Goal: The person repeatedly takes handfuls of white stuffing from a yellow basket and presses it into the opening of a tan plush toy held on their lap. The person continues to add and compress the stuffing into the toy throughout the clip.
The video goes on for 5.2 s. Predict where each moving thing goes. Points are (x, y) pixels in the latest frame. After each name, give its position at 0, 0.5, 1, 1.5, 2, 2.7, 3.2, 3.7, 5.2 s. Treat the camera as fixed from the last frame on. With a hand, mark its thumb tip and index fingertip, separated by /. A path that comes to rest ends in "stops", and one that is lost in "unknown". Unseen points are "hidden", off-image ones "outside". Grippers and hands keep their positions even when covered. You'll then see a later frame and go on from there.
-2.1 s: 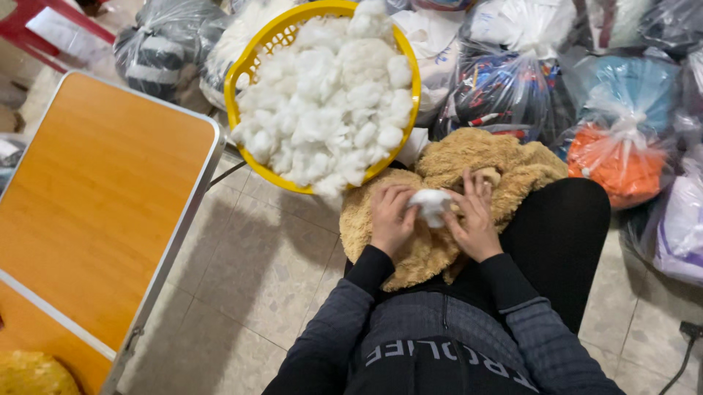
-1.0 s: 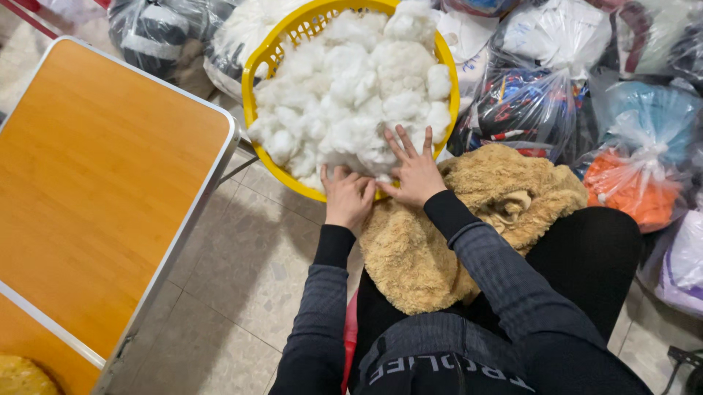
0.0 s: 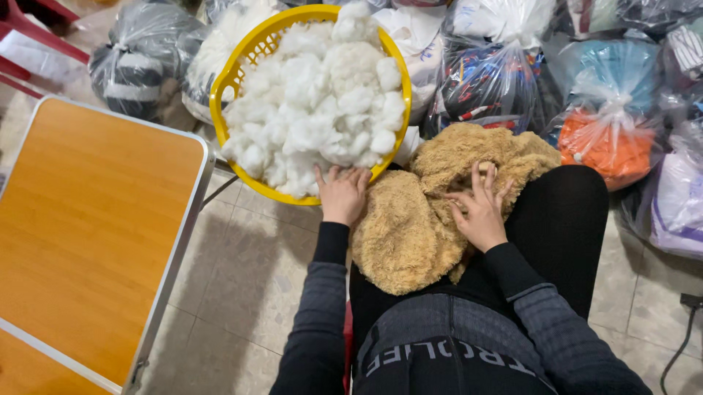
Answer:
left hand: (366, 176)/(360, 171) (368, 177)/(361, 175) (454, 206)/(454, 200) (458, 200)/(456, 185) (459, 200)/(460, 177) (459, 201)/(455, 181) (458, 200)/(450, 182) (460, 207)/(471, 190) (457, 208)/(458, 197)
right hand: (453, 207)/(448, 201) (457, 213)/(452, 208) (484, 214)/(484, 209) (472, 193)/(475, 181) (477, 169)/(480, 157) (484, 182)/(488, 187) (495, 209)/(492, 212) (494, 223)/(485, 216) (482, 179)/(487, 184)

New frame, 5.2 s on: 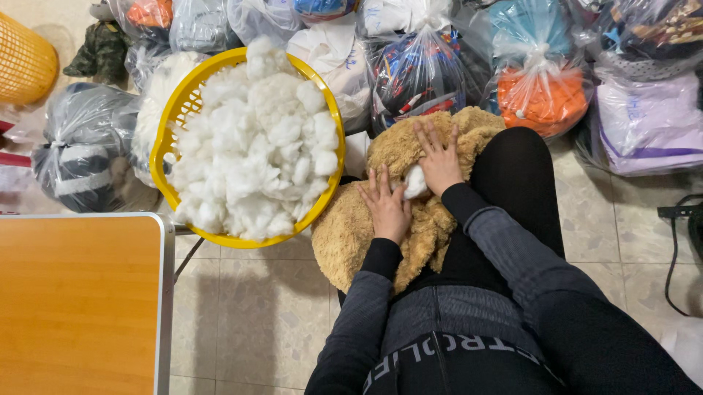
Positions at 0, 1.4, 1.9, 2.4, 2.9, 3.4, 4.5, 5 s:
white stuffing clump: (415, 182) (403, 210) (363, 206) (293, 196) hidden hidden hidden hidden
left hand: (407, 200)/(405, 190) (398, 224)/(387, 198) (356, 223)/(341, 207) (285, 213)/(272, 209) (287, 183)/(233, 171) (291, 182)/(236, 165) (424, 206)/(420, 190) (416, 194)/(409, 180)
right hand: (424, 164)/(430, 167) (417, 216)/(417, 200) (377, 207)/(382, 198) (309, 193)/(319, 189) (295, 171)/(283, 126) (301, 182)/(293, 134) (430, 207)/(428, 187) (426, 205)/(423, 181)

